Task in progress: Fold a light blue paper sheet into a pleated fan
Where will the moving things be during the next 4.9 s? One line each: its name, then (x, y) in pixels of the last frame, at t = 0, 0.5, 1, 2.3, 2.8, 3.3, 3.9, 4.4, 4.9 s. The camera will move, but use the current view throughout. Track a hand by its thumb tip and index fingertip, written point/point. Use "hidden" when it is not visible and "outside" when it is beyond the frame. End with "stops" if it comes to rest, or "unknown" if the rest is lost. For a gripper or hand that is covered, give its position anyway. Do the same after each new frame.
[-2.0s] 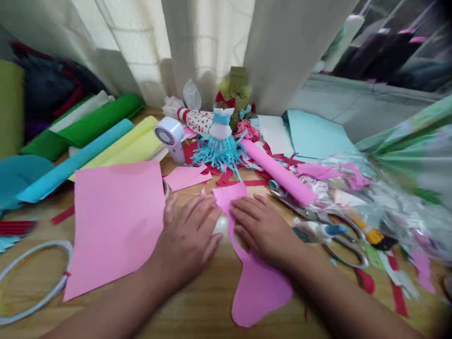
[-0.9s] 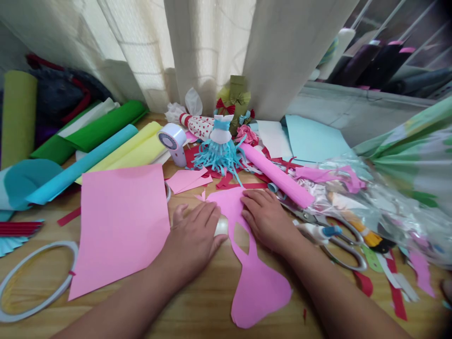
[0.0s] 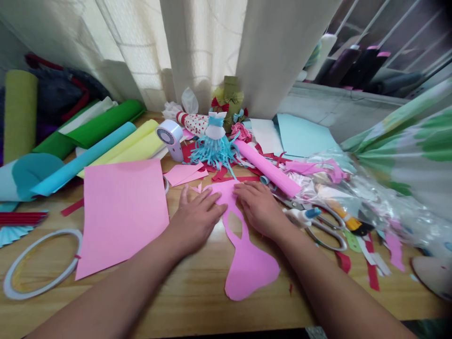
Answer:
left hand: (219, 216)/(228, 208) (217, 224)/(230, 221) (218, 242)/(234, 232) (220, 251)/(235, 243) (224, 289)/(242, 270) (223, 323)/(246, 291) (248, 327)/(246, 256) outside/(244, 255) (235, 255)/(228, 209)
right hand: (242, 198)/(233, 193) (251, 224)/(238, 219) (252, 249)/(242, 235) outside/(230, 280) outside/(231, 322) (274, 337)/(273, 281) (247, 331)/(246, 255) (246, 289)/(244, 234) (231, 229)/(229, 200)

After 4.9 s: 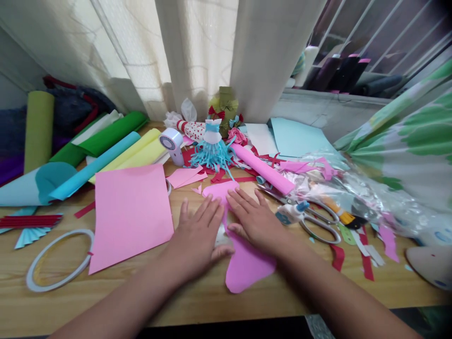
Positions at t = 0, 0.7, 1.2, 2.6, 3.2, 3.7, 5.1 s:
pink hourglass-shaped paper cutout: (236, 241) (238, 237) (238, 238) (249, 213) (209, 274) (180, 261) (178, 248)
left hand: (234, 248)/(226, 208) (213, 203)/(212, 190) (217, 194)/(209, 189) (160, 171)/(166, 168) (157, 229)/(168, 217) (147, 215)/(155, 210) (147, 207)/(162, 198)
right hand: (230, 225)/(227, 199) (244, 203)/(235, 189) (296, 252)/(287, 237) (288, 199)/(278, 207) (253, 300)/(241, 310) (236, 263)/(223, 234) (200, 250)/(201, 230)

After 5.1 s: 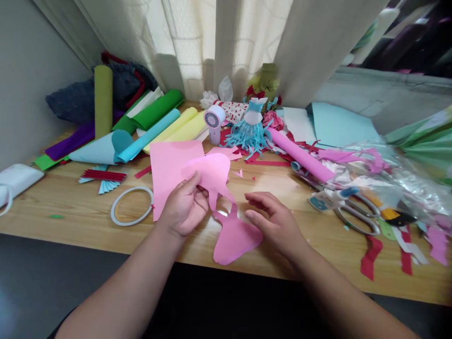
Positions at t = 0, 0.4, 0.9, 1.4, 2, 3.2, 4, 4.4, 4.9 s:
pink hourglass-shaped paper cutout: (226, 209) (228, 200) (246, 186) (298, 171) (316, 162) (356, 201) (334, 220) (337, 230) (305, 164)
left hand: (200, 171)/(213, 165) (209, 164)/(224, 161) (245, 159)/(255, 166) (289, 132)/(295, 135) (312, 118)/(303, 129) (390, 244)/(376, 192) (293, 159)/(365, 170) (266, 151)/(357, 163) (243, 117)/(312, 133)
right hand: (245, 213)/(244, 199) (238, 214)/(241, 221) (257, 198)/(255, 206) (321, 147)/(312, 149) (335, 134)/(327, 147) (337, 122)/(323, 114) (301, 249)/(307, 173) (304, 264)/(306, 179) (307, 184)/(309, 138)

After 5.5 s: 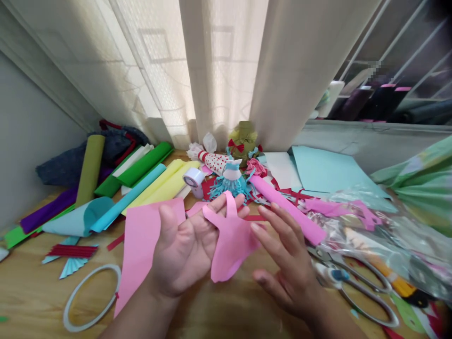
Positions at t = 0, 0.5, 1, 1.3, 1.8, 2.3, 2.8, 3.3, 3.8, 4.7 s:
pink hourglass-shaped paper cutout: (232, 237) (218, 237) (221, 250) (228, 293) hidden (261, 281) (266, 309) outside (259, 320) (210, 289)
left hand: (163, 201)/(230, 193) (159, 202)/(211, 186) (153, 205)/(212, 190) (151, 226)/(221, 205) unknown
right hand: (255, 271)/(253, 227) (220, 318)/(213, 266) (258, 257)/(254, 262) (274, 297)/(267, 316) unknown

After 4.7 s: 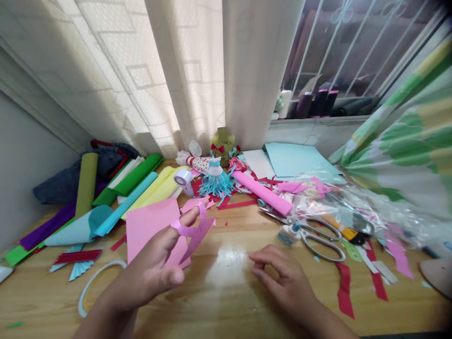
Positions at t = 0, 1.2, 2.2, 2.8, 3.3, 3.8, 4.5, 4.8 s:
pink hourglass-shaped paper cutout: (196, 232) (228, 245) (209, 213) (212, 212) (202, 222) (177, 194) (165, 232) (166, 237)
left hand: (175, 271)/(194, 214) (245, 324)/(265, 267) (178, 201)/(179, 206) (169, 201)/(176, 207) (174, 200)/(179, 206) (107, 223)/(119, 218) (91, 237)/(129, 213) (83, 236)/(115, 223)
right hand: (256, 268)/(248, 259) (212, 208)/(209, 184) (213, 189)/(220, 156) (227, 187)/(233, 162) (212, 203)/(211, 192) (179, 171)/(173, 174) (191, 228)/(192, 236) (193, 229)/(193, 231)

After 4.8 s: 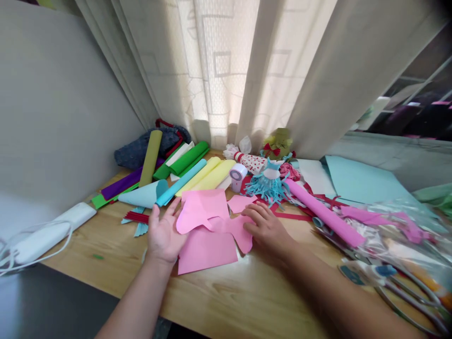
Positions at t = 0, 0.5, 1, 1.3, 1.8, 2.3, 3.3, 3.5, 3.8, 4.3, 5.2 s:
pink hourglass-shaped paper cutout: (215, 224) (224, 226) (224, 226) (224, 226) (215, 226) (213, 229) (202, 204) (201, 198) (199, 194) (189, 194) (212, 200)
pink rectangular paper sheet: (206, 237) (206, 237) (206, 237) (206, 237) (205, 234) (203, 230) (191, 191) (193, 188) stops
small white paper template: hidden hidden hidden hidden hidden hidden (197, 242) (197, 242) (197, 242) (197, 242) (342, 322)
left hand: (159, 203)/(180, 198) (218, 263)/(221, 249) (226, 263)/(225, 246) (181, 211)/(176, 203) (190, 209)/(182, 200) (187, 210)/(186, 206) (181, 159)/(179, 157) (179, 178)/(178, 183) (173, 173)/(186, 177) (180, 150)/(182, 153) outside/(342, 337)
right hand: (246, 226)/(244, 228) (329, 275)/(317, 263) outside/(332, 320) (273, 275)/(261, 257) (225, 238)/(224, 205) (225, 231)/(223, 205) (224, 207)/(225, 190) (224, 198)/(223, 183) (219, 194)/(220, 177) (197, 215)/(200, 194) outside

